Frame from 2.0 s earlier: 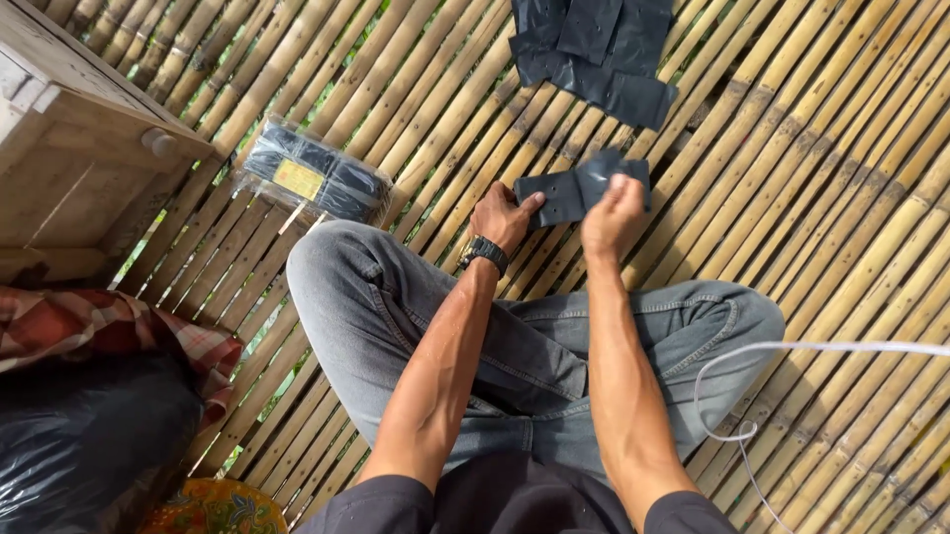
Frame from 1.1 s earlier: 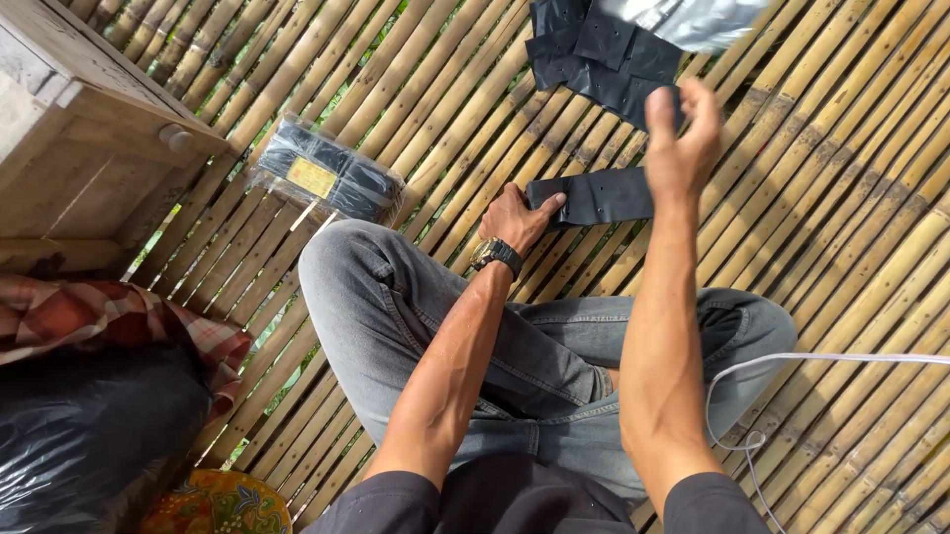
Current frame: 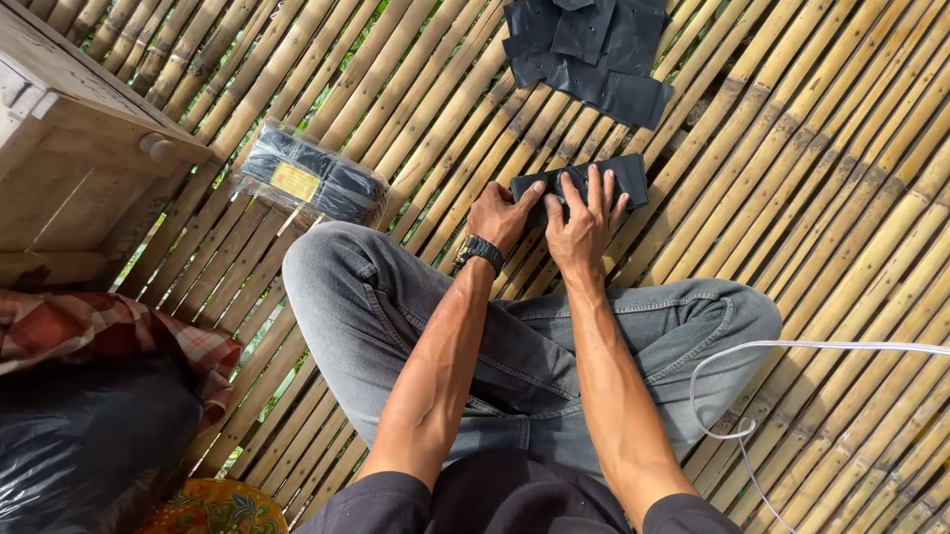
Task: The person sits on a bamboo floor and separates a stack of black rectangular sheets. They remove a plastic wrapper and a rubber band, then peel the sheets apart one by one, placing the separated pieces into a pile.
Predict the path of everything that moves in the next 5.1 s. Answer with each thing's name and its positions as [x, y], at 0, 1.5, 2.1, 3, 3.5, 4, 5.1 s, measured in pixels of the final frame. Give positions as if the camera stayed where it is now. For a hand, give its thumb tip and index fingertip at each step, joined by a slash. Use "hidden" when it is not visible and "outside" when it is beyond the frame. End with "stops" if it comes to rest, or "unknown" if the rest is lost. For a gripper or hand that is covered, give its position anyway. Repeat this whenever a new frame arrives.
black sheet: hidden [584, 191] [595, 185] [679, 175] [490, 19] stops
black sheet: hidden hidden hidden hidden [583, 185] [598, 182] [673, 185]
right hand: [547, 194]/[563, 176] [541, 213]/[560, 186] [565, 188]/[568, 197] [724, 157]/[714, 169] [540, 212]/[561, 191] [533, 202]/[560, 196] [746, 188]/[749, 184]

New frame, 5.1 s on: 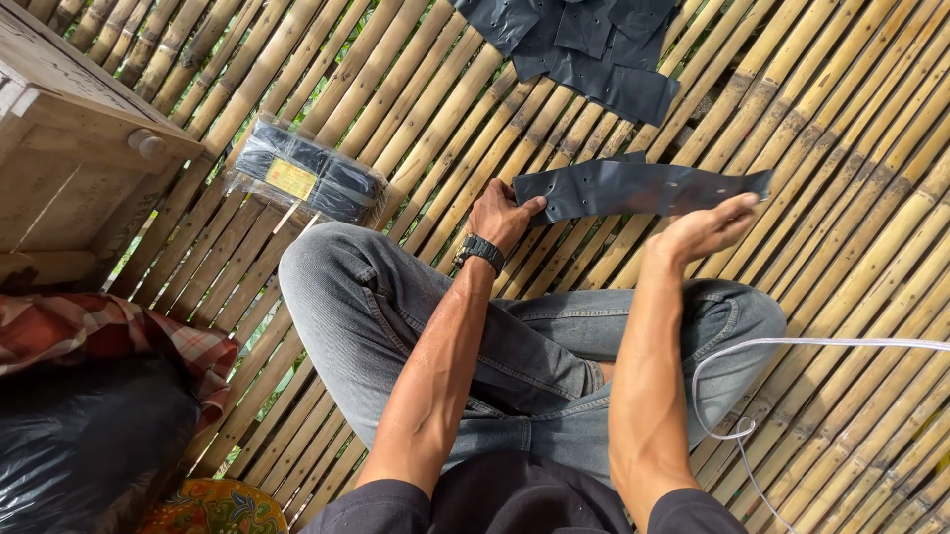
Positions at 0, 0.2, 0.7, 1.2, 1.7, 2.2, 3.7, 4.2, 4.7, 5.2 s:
black sheet: [675, 187] [679, 156] [591, 48] [591, 48] [591, 48] [591, 48] hidden hidden hidden hidden
black sheet: hidden hidden [581, 184] [599, 178] [653, 179] [639, 64] [590, 78] stops
black sheet: hidden hidden hidden hidden hidden hidden hidden [611, 208] [591, 215] [585, 197]
left hand: [545, 200]/[514, 200] [548, 199]/[514, 201] [548, 193]/[511, 200] [543, 185]/[517, 198] [540, 198]/[515, 199] [547, 195]/[513, 205] [535, 195]/[517, 206] [547, 192]/[513, 206] [545, 188]/[514, 203] [534, 181]/[515, 208]
right hand: [748, 190]/[750, 186] [711, 137]/[717, 140] [561, 173]/[574, 161] [553, 193]/[565, 199] [703, 173]/[696, 178] [663, 36]/outside [736, 164]/[738, 178] [578, 194]/[577, 195] [600, 159]/[589, 168] [544, 190]/[575, 182]

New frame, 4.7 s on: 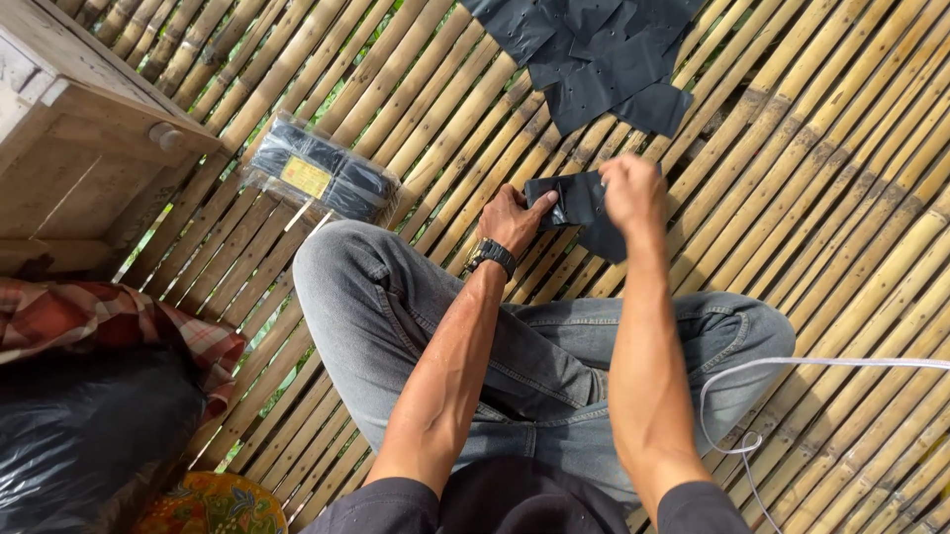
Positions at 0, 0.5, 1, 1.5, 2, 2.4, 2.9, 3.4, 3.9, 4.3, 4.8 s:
black sheet: [600, 223] [595, 204] [587, 195] [598, 193] [598, 197] [599, 198] [600, 194] [675, 199] hidden hidden hidden
black sheet: hidden hidden hidden hidden hidden hidden hidden hidden [582, 196] [593, 191] [607, 189]
right hand: [610, 167]/[599, 176] [554, 196]/[584, 189] [612, 182]/[600, 196] [544, 202]/[587, 180] [550, 198]/[596, 183] [540, 203]/[591, 182] [563, 190]/[575, 200] [714, 191]/[700, 195] [612, 143]/[600, 153] [561, 191]/[570, 202] [642, 186]/[618, 191]

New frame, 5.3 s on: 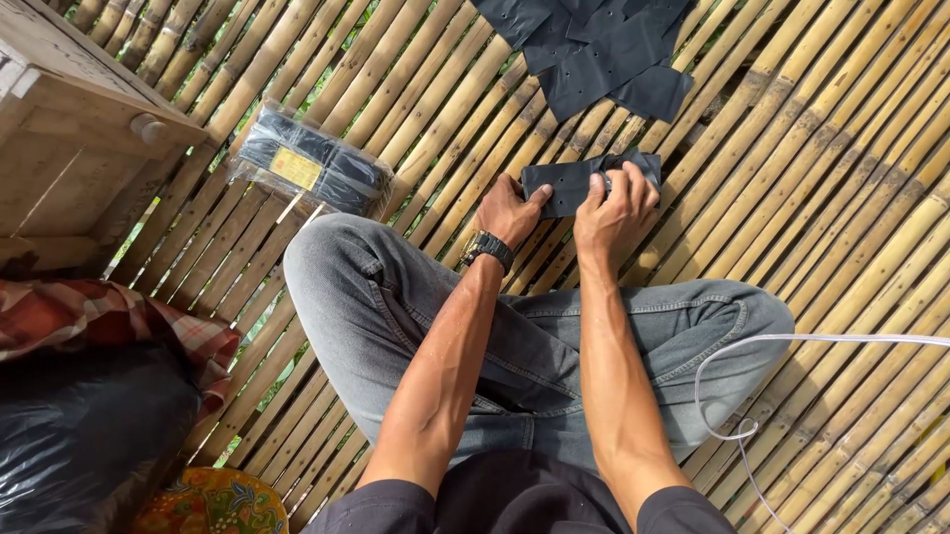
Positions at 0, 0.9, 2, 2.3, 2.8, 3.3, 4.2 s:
black sheet: [606, 178] [595, 180] [648, 191] [706, 174] [632, 25] stops
black sheet: hidden hidden hidden hidden [588, 188] [600, 181] [678, 71]
right hand: [596, 176]/[606, 175] [554, 195]/[572, 175] [692, 176]/[665, 181] [729, 161]/[722, 168] [563, 159]/[589, 136] [545, 190]/[571, 189] [696, 73]/[706, 51]

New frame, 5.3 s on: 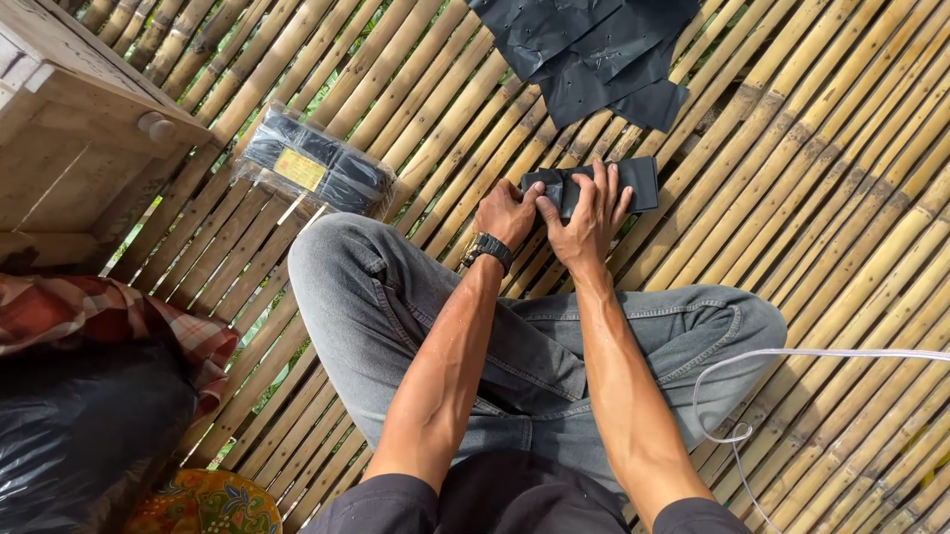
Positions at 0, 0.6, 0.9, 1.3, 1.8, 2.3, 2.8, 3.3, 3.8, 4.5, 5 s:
black sheet: [594, 187] [652, 190] [639, 60] hidden hidden hidden hidden hidden hidden hidden hidden
black sheet: hidden hidden [587, 191] [591, 186] [615, 181] [670, 137] hidden hidden hidden hidden hidden
black sheet: hidden hidden hidden hidden hidden [581, 188] [590, 184] [622, 184] [651, 103] [571, 31] [571, 31]
right hand: [536, 196]/[572, 177] [677, 195]/[686, 185] [669, 95]/[719, 50] [544, 197]/[574, 175] [619, 189]/[618, 190] [692, 135]/[693, 129] [540, 198]/[575, 180] [645, 188]/[656, 181] [677, 96]/[683, 78] [565, 185]/[572, 194] [556, 191]/[563, 199]

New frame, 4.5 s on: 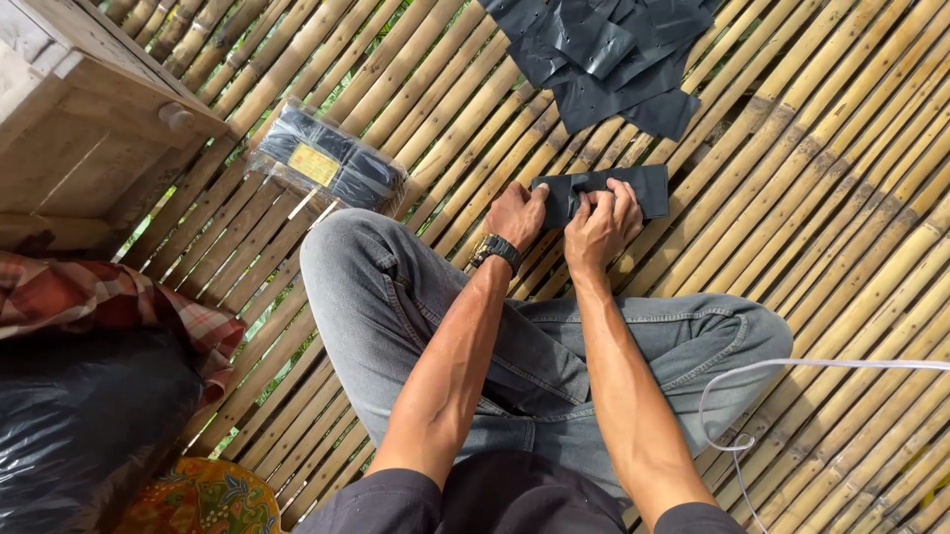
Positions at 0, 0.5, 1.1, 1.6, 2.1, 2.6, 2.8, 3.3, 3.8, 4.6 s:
black sheet: [609, 193] [610, 192] [681, 161] [690, 63] stops
black sheet: hidden hidden hidden [597, 195] [617, 196] [682, 204] [687, 157] [623, 32] stops
black sheet: hidden hidden hidden hidden hidden hidden [602, 197] [602, 197] [596, 196] [692, 142]
right hand: [581, 192]/[587, 201] [572, 197]/[578, 205] [719, 142]/[721, 147] [583, 186]/[594, 174] [598, 191]/[599, 201] [715, 215]/[706, 217] [722, 147]/[711, 151] [549, 200]/[587, 199] [594, 184]/[588, 197] [736, 126]/[715, 121]

